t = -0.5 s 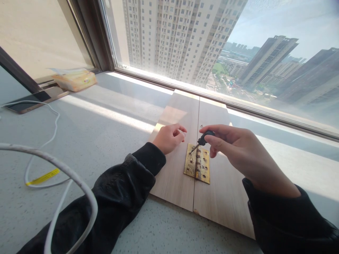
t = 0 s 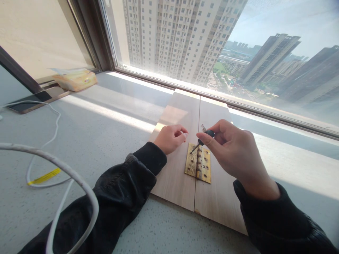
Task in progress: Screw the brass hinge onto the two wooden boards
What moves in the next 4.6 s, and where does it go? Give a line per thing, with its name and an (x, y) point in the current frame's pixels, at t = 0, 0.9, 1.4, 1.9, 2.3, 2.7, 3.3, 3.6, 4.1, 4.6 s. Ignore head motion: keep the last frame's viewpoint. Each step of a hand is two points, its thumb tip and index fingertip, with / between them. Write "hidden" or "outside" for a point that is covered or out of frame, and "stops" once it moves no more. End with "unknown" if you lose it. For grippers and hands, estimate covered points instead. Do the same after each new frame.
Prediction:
right hand: (200, 136)/(212, 140) (203, 139)/(198, 136) (197, 135)/(214, 144) (202, 132)/(200, 128) (207, 135)/(200, 129) (201, 138)/(196, 135) (205, 131)/(215, 136) (204, 131)/(220, 139) (207, 134)/(201, 133) (207, 136)/(206, 136)

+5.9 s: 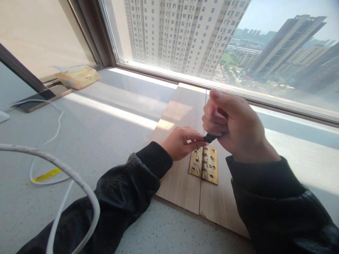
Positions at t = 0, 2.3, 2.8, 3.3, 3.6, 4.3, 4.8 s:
left hand: (209, 145)/(209, 147) (212, 145)/(213, 139) (214, 145)/(216, 144) (214, 145)/(210, 142) (211, 142)/(212, 140) (219, 141)/(207, 137) (219, 146)/(213, 136)
right hand: (213, 88)/(221, 114) (237, 93)/(216, 101) (210, 99)/(210, 120) (195, 116)/(187, 116) (210, 127)/(205, 123) (211, 129)/(215, 130) (206, 127)/(235, 138)

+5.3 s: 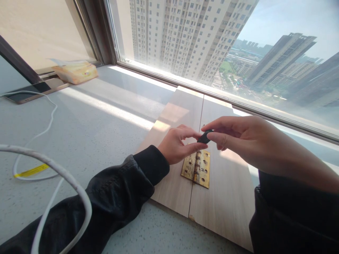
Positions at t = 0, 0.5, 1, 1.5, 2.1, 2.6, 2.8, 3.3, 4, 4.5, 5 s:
left hand: (208, 147)/(207, 141) (211, 149)/(200, 140) (208, 145)/(207, 142) (211, 151)/(207, 142) (208, 150)/(208, 145) (209, 147)/(202, 146) (210, 152)/(210, 149) (210, 150)/(201, 144) (210, 150)/(204, 143) (209, 149)/(211, 144) (203, 152)/(198, 143)
right hand: (206, 136)/(203, 137) (197, 134)/(210, 139) (200, 130)/(207, 132) (201, 136)/(207, 138) (206, 137)/(201, 134) (195, 139)/(208, 142) (201, 139)/(196, 132) (194, 138)/(205, 144) (203, 138)/(206, 142) (209, 139)/(205, 139) (200, 132)/(209, 141)

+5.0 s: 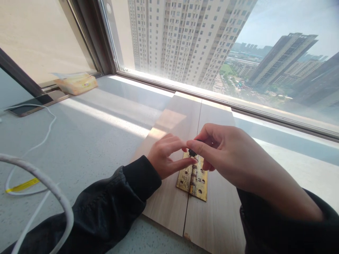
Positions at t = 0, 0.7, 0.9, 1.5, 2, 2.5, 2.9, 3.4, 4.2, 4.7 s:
small black-handled screwdriver: (192, 152) (193, 147) (191, 148) (189, 152) (192, 152) (200, 155) (190, 152) (194, 150) (192, 148) (196, 146)
left hand: (195, 162)/(190, 152) (192, 156)/(193, 151) (196, 156)/(194, 155) (198, 162)/(197, 150) (195, 161)/(200, 158) (186, 146)/(189, 141) (178, 141)/(183, 140) (176, 141)/(179, 139) (190, 161)/(191, 148) (196, 157)/(194, 151)
right hand: (189, 142)/(200, 151) (193, 143)/(190, 143) (188, 146)/(192, 151) (188, 142)/(208, 155) (196, 155)/(194, 160) (202, 151)/(217, 160) (185, 146)/(208, 157) (192, 148)/(194, 148) (182, 143)/(208, 159) (186, 146)/(198, 148)

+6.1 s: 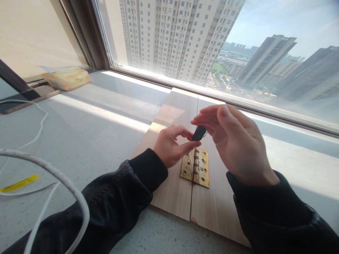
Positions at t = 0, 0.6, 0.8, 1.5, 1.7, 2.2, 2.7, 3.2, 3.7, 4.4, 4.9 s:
small black-handled screwdriver: (198, 135) (197, 136) (197, 135) (195, 137) (195, 136) (199, 138) (200, 137) (200, 140) (198, 141) (199, 138) (198, 143)
left hand: (202, 143)/(195, 140) (200, 143)/(197, 138) (199, 144)/(201, 137) (202, 146)/(194, 138) (202, 146)/(197, 137) (207, 150)/(200, 137) (203, 145)/(204, 139) (206, 147)/(205, 143) (205, 147)/(196, 144) (203, 146)/(201, 143) (207, 151)/(200, 143)
right hand: (219, 109)/(201, 114) (204, 128)/(194, 126) (206, 130)/(198, 128) (198, 132)/(197, 130) (202, 129)/(200, 128) (204, 132)/(207, 133) (206, 130)/(199, 129) (203, 132)/(205, 138) (198, 132)/(206, 141) (206, 132)/(199, 131) (199, 136)/(203, 139)

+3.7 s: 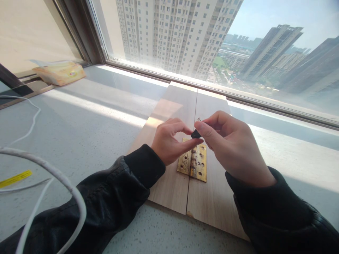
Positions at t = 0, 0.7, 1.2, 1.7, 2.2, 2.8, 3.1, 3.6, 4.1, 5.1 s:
left hand: (203, 141)/(193, 138) (200, 139)/(198, 137) (204, 144)/(198, 136) (200, 139)/(200, 137) (200, 140)/(194, 137) (202, 139)/(192, 138) (200, 139)/(199, 137) (198, 141)/(198, 141) (200, 140)/(192, 139) (203, 140)/(198, 137)
right hand: (195, 124)/(203, 133) (204, 124)/(196, 123) (195, 129)/(200, 132) (197, 123)/(197, 122) (195, 125)/(193, 127) (193, 126)/(199, 130) (194, 127)/(201, 128) (195, 127)/(196, 125) (194, 125)/(200, 127) (192, 130)/(204, 133)

